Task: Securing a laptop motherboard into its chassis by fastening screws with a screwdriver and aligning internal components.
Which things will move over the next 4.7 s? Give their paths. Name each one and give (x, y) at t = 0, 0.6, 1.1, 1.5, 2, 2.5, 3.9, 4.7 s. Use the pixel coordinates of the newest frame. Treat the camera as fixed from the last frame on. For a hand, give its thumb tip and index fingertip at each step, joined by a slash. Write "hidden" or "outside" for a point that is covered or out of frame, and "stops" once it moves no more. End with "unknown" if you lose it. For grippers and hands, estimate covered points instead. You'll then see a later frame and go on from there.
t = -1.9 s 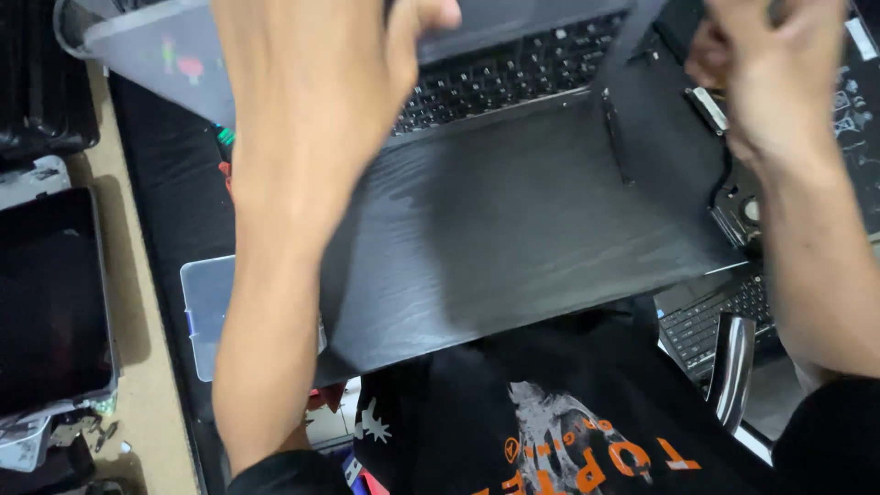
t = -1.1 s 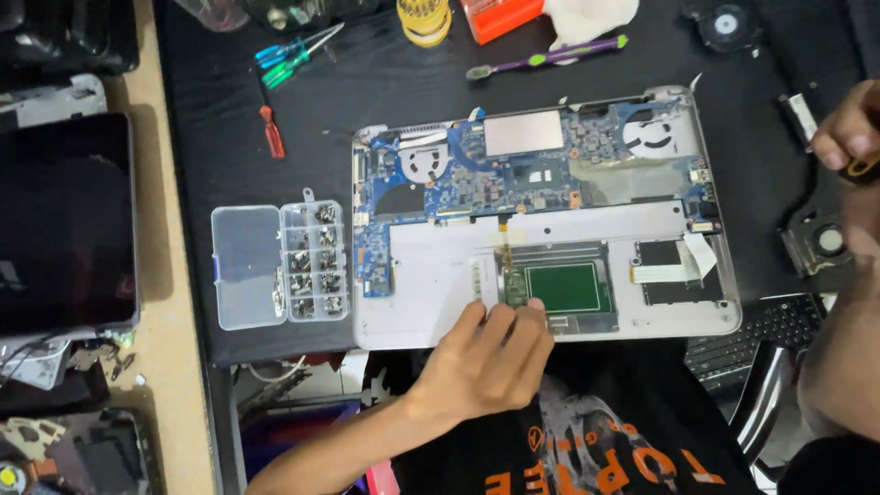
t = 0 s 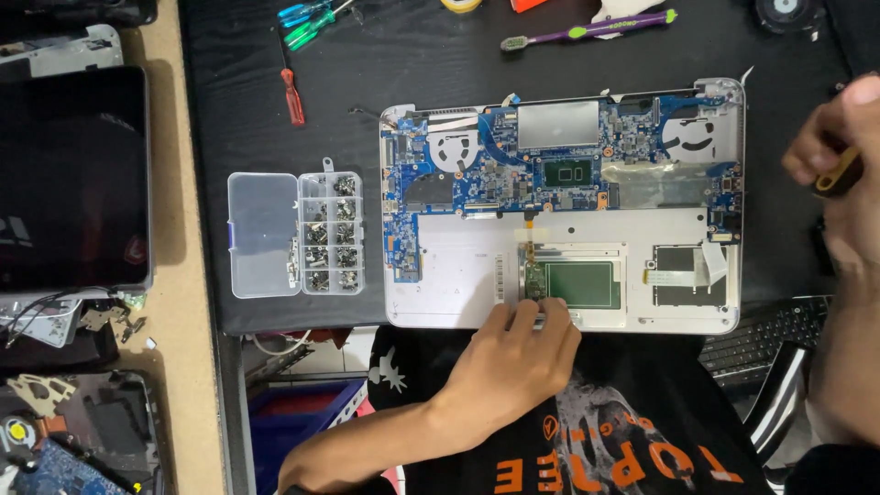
open silver laptop chassis with blue motherboard: (562, 213) (567, 215) (576, 259) (574, 251) (552, 204) (549, 195) stops
yellow and black screwdriver: (842, 169) (823, 153) (817, 127) (858, 88) (771, 65) (721, 209) (668, 238) outside
left hand: (544, 321)/(550, 325) (558, 323)/(562, 319) (571, 363)/(564, 378) (565, 353)/(564, 367) (555, 307)/(546, 310) (631, 231)/(627, 183) (624, 213)/(625, 206) (664, 217)/(680, 171)
right hand: (840, 91)/(844, 143) (809, 94)/(825, 100) (782, 97)/(803, 96) (793, 66)/(834, 68) (715, 60)/(753, 63) (689, 209)/(665, 209) (638, 234)/(635, 210) (866, 96)/outside

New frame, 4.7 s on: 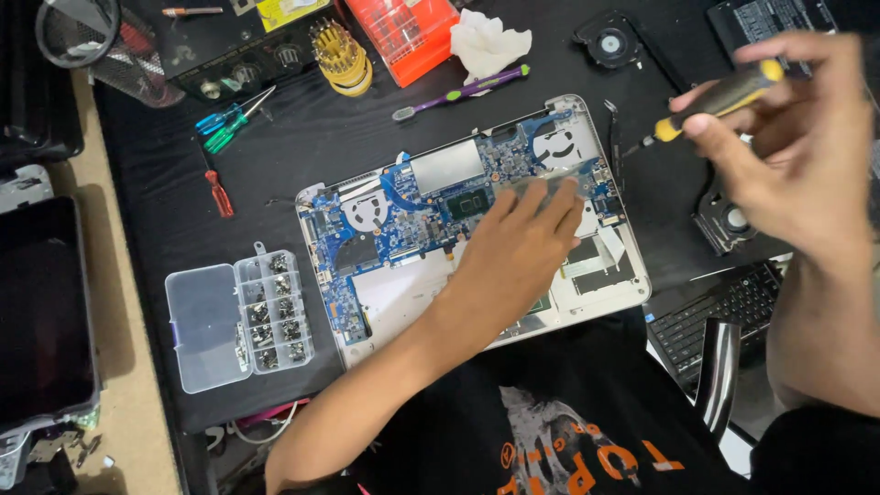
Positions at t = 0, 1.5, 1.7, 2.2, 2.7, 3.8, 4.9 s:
yellow and black screwdriver: (708, 107) (646, 128) (624, 124) (623, 138) (616, 142) hidden (617, 148)
left hand: (569, 238)/(570, 196) (559, 219)/(584, 184) (560, 216)/(583, 182) (563, 218)/(580, 186) (564, 213)/(577, 192) (566, 212)/(577, 190) (566, 214)/(584, 186)
right hand: (686, 118)/(747, 60) (618, 151)/(637, 119) (607, 131)/(626, 109) (644, 140)/(631, 128) (646, 142)/(636, 142) (648, 142)/(631, 134) (631, 136)/(635, 134)

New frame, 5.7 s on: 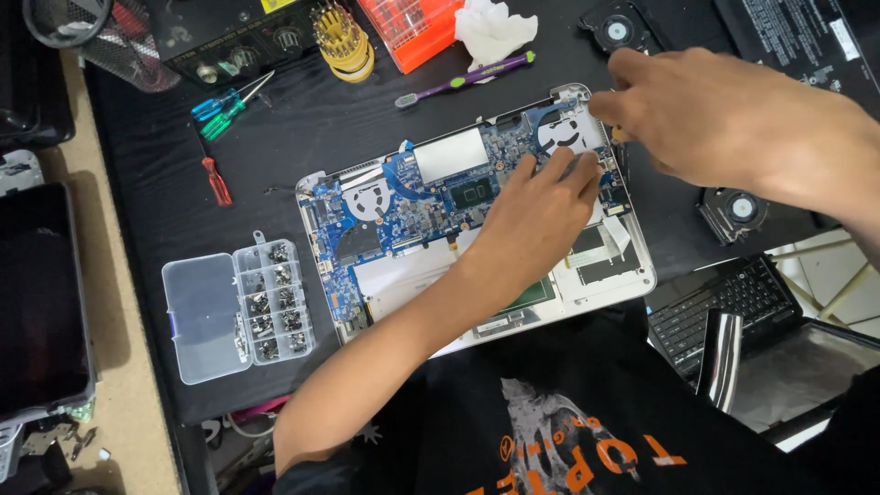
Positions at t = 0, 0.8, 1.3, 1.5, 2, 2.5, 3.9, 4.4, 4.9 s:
yellow and black screwdriver: (620, 135) (559, 84) (520, 53) (507, 56) (526, 76) (532, 188) (538, 247) (538, 251) (534, 219)
left hand: (568, 205)/(584, 176) (555, 210)/(595, 166) (515, 266)/(540, 217) (510, 267)/(538, 225) (458, 206)/(461, 180) (456, 219)/(446, 181) (449, 275)/(445, 257) (445, 274)/(440, 265) (425, 250)/(405, 196)
right hand: (672, 136)/(628, 126) (636, 115)/(639, 126) (526, 43)/(527, 31) (515, 48)/(515, 40) (528, 77)/(521, 62) (539, 202)/(520, 170) (567, 274)/(529, 231) (562, 274)/(539, 238) (528, 245)/(528, 185)

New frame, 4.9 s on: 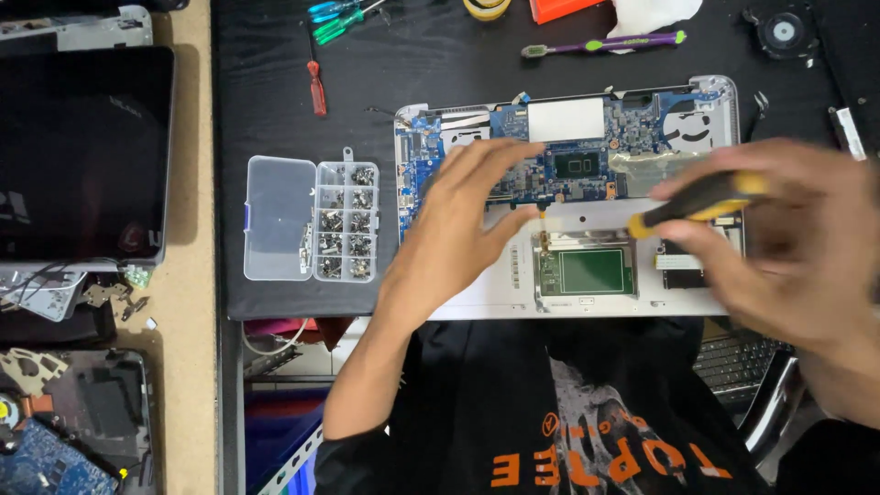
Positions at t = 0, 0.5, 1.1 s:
yellow and black screwdriver: (687, 203) (576, 218) (552, 229)
left hand: (539, 211)/(541, 148) (529, 233)/(525, 163) (525, 233)/(523, 166)
right hand: (668, 230)/(698, 165) (566, 239)/(581, 193) (551, 253)/(543, 215)

